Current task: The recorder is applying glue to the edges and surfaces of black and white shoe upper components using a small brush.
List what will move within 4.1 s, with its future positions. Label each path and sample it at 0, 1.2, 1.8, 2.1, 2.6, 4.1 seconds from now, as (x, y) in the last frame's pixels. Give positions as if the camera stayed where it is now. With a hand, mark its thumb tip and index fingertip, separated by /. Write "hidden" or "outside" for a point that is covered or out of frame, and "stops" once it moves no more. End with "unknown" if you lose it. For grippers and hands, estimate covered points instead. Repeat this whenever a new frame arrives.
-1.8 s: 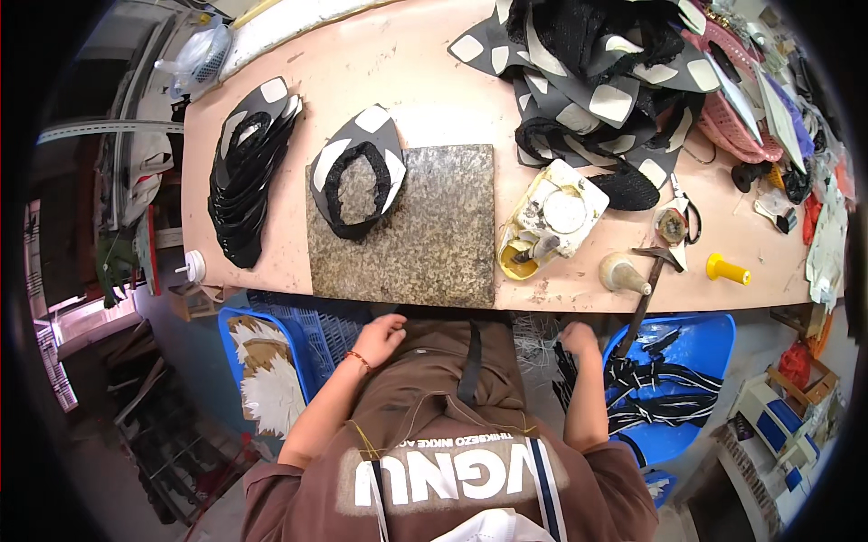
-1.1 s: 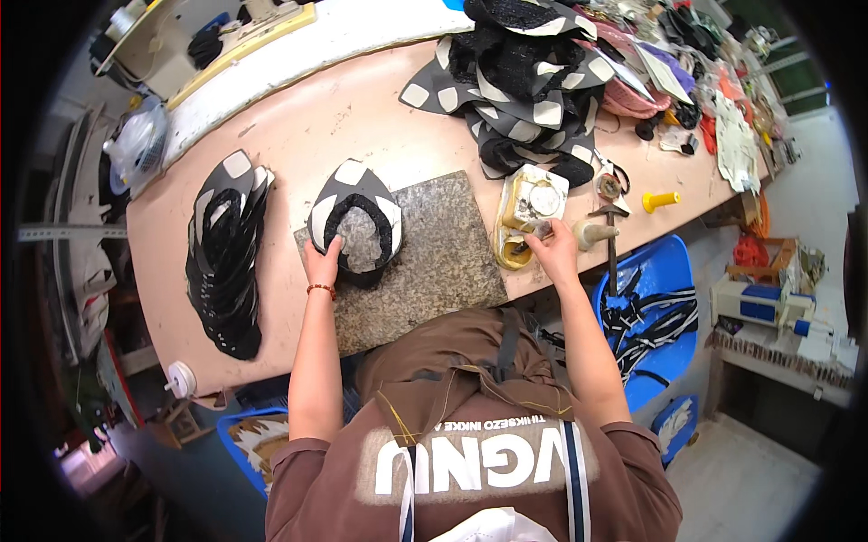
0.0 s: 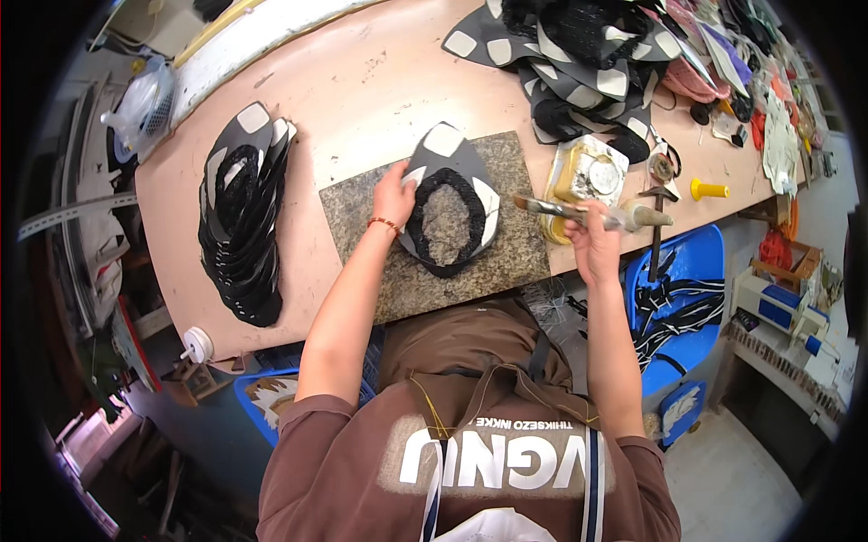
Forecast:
small glue brush: (559, 210) (524, 253) (582, 267) (578, 247) (550, 231) (575, 252)
black and white shoe upper: (449, 201) (466, 228) (471, 225) (472, 222) (473, 220) (474, 214)
left hand: (412, 182)/(406, 164) (425, 201)/(450, 181) (431, 190)/(447, 171) (430, 196)/(418, 173) (421, 231)/(419, 219) (428, 243)/(389, 225)
right hand: (588, 208)/(584, 206) (512, 249)/(522, 247) (581, 258)/(582, 261) (576, 242)/(582, 239) (579, 232)/(569, 233) (573, 251)/(581, 246)

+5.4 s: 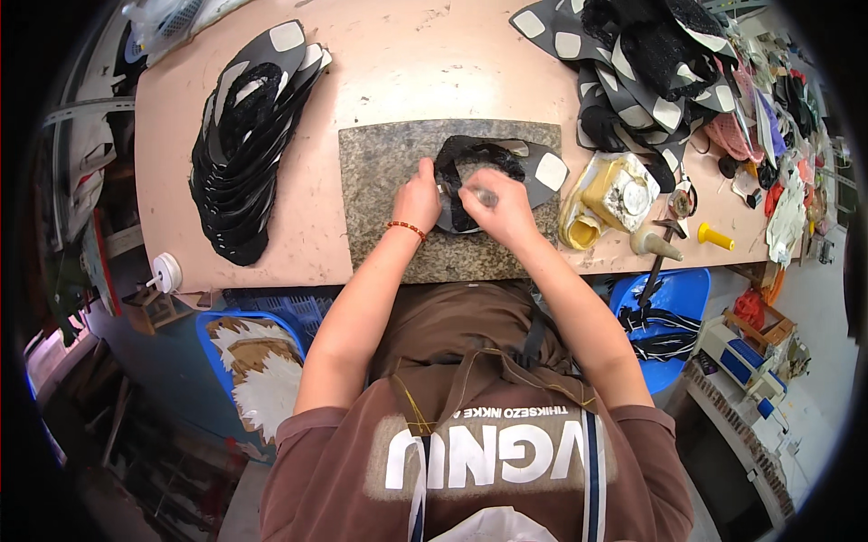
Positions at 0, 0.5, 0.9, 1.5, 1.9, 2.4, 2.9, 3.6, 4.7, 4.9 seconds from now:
small glue brush: (477, 194) (481, 218) (483, 218) (625, 274) (617, 294) (627, 293) (579, 245) (609, 259) (582, 215) (530, 187)
black and white shoe upper: (491, 182) (490, 190) (491, 197) (664, 66) (749, 41) (699, 13) hidden hidden hidden hidden
black and white shoe upper: (254, 85) (254, 85) (254, 85) (254, 85) (254, 85) (254, 85) (254, 85) (325, 117) (488, 205) (486, 209)
stack of black and white shoe uppers: (245, 152) (245, 152) (245, 152) (245, 152) (245, 152) (245, 152) (234, 148) (285, 152) (281, 168) (281, 168)
left hand: (428, 185)/(426, 167) (431, 186)/(432, 167) (433, 183)/(435, 167) (643, 66)/(677, 66) unknown
right hand: (467, 196)/(471, 187) (466, 220)/(473, 217) (468, 225)/(475, 226) (639, 275)/(633, 276) (630, 296)/(623, 297) (640, 293)/(635, 291) (602, 240)/(596, 240) (615, 256)/(615, 256) (595, 218)/(592, 214) (519, 186)/(523, 182)

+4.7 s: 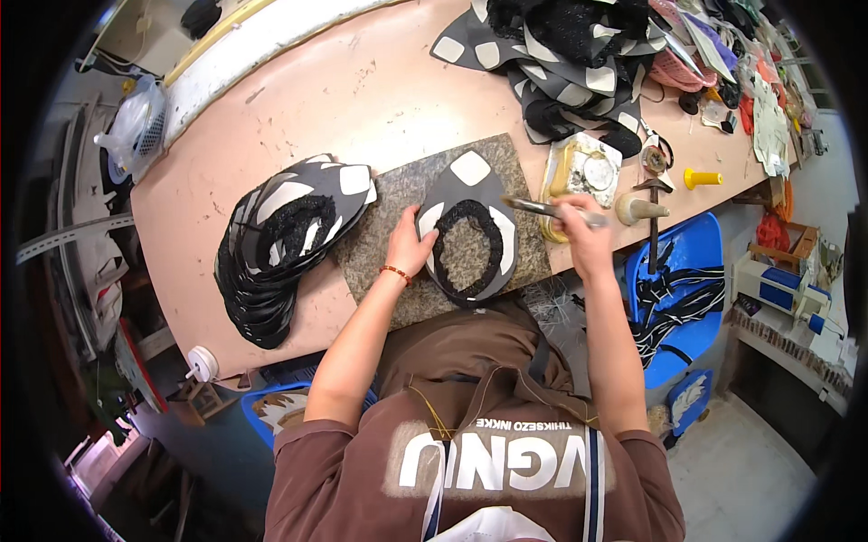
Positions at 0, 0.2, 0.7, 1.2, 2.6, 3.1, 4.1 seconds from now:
small glue brush: (551, 210) (494, 201) (505, 283) (504, 255) (499, 207) (544, 246) (460, 209)
black and white shoe upper: (468, 230) (466, 234) (468, 235) (466, 233) (470, 224) (470, 232) (464, 199)
left hand: (431, 231)/(417, 205) (432, 215)/(423, 184) (425, 223)/(443, 188) (425, 219)/(442, 186) (425, 234)/(424, 224) (421, 220)/(416, 210) (405, 218)/(397, 215)
right hand: (563, 208)/(560, 205) (483, 204)/(487, 199) (505, 282)/(510, 274) (503, 256)/(510, 250) (489, 210)/(492, 203) (549, 246)/(547, 245) (456, 210)/(456, 204)

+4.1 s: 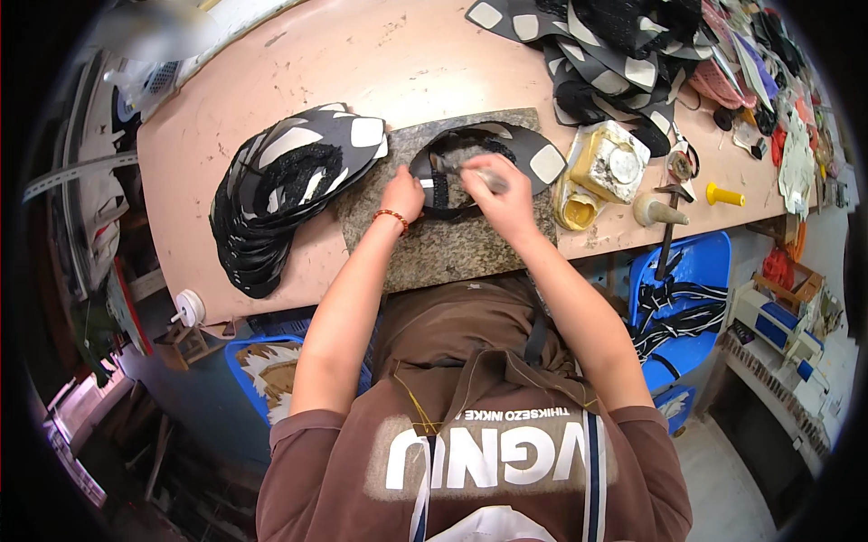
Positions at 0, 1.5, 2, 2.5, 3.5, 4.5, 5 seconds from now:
small glue brush: (475, 176) (590, 249) (597, 242) (616, 240) (500, 273) (597, 242) (561, 236)
black and white shoe upper: (480, 168) (369, 33) stops
black and white shoe upper: (306, 165) (306, 165) (312, 152) (451, 188) (472, 217) (488, 204) (488, 201)
left hand: (415, 178)/(407, 174) (309, 116)/(292, 98) (277, 141)/(275, 126) (410, 168)/(407, 147) (434, 189)/(458, 158) (448, 174)/(445, 147) (433, 215)/(431, 201)
right hand: (471, 177)/(472, 171) (596, 245)/(594, 242) (593, 239)/(598, 235) (635, 241)/(632, 240) (500, 271)/(508, 265) (591, 240)/(593, 236) (584, 237)/(575, 235)

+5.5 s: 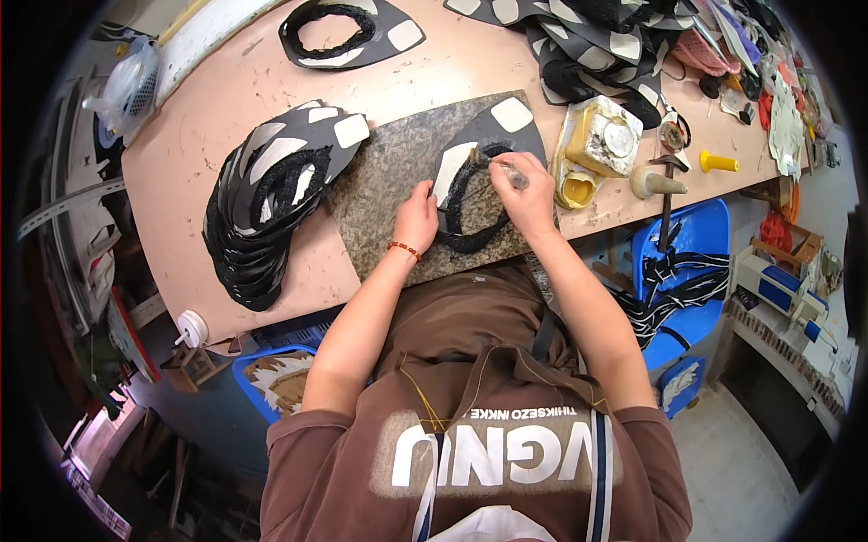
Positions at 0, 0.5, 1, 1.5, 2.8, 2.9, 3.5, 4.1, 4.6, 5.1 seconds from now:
small glue brush: (506, 171) (547, 218) (606, 223) (471, 175) (557, 216) (559, 223) (594, 223) (581, 195) (507, 152) (530, 192)
black and white shoe upper: (484, 180) (484, 207) (474, 191) (471, 166) (252, 85) stops
black and white shoe upper: (293, 169) (293, 169) (293, 169) (293, 169) (293, 169) (293, 169) (304, 160) (483, 192) stops
left hand: (432, 197)/(431, 185) (427, 186)/(427, 177) (436, 219)/(404, 213) (402, 183)/(396, 173) (226, 101)/(200, 103) (268, 123)/(251, 111) (275, 132)/(270, 128) (441, 179)/(434, 154) (440, 181)/(454, 149) (438, 179)/(453, 150)
right hand: (495, 173)/(496, 167) (549, 213)/(548, 215) (599, 222)/(601, 218) (462, 180)/(463, 171) (566, 211)/(563, 210) (571, 219)/(568, 218) (592, 221)/(597, 218) (593, 191)/(590, 191) (503, 163)/(505, 154) (522, 196)/(529, 189)

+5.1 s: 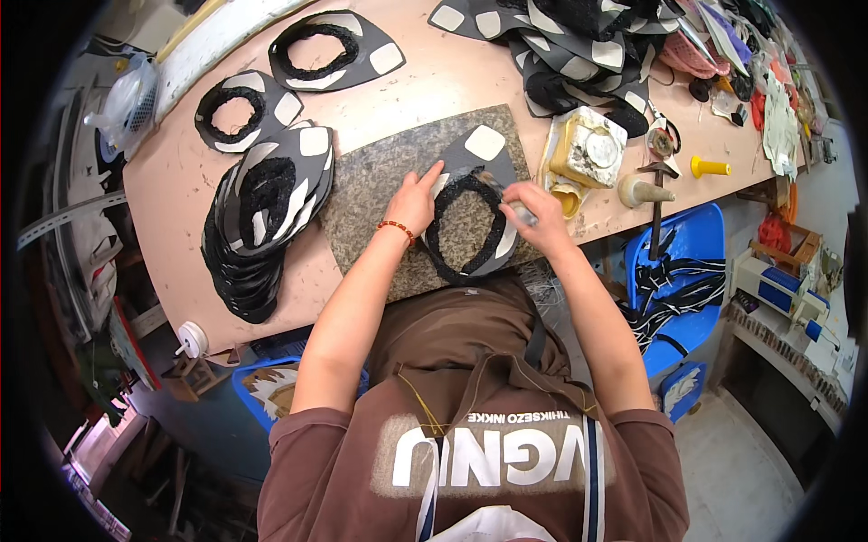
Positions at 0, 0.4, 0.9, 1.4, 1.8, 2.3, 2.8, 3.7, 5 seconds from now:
small glue brush: (514, 206) (547, 273) (536, 207) (498, 165) (523, 162) (594, 223) (584, 241) (439, 266) (457, 243)
black and white shoe upper: (469, 210) (471, 211) (469, 207) (469, 201) (474, 208) (468, 210) (465, 203) (462, 224) (471, 228)
left hand: (425, 195)/(440, 166) (425, 195)/(440, 165) (423, 194)/(434, 162) (425, 193)/(439, 165) (425, 194)/(440, 166) (423, 195)/(435, 164) (426, 217)/(404, 197) (415, 207)/(414, 196) (407, 220)/(401, 196)
right hand: (506, 210)/(513, 203) (537, 265)/(543, 265) (530, 205)/(536, 206) (488, 160)/(498, 160) (516, 151)/(519, 158) (585, 211)/(590, 215) (594, 228)/(584, 232) (432, 267)/(432, 262) (447, 251)/(444, 244)

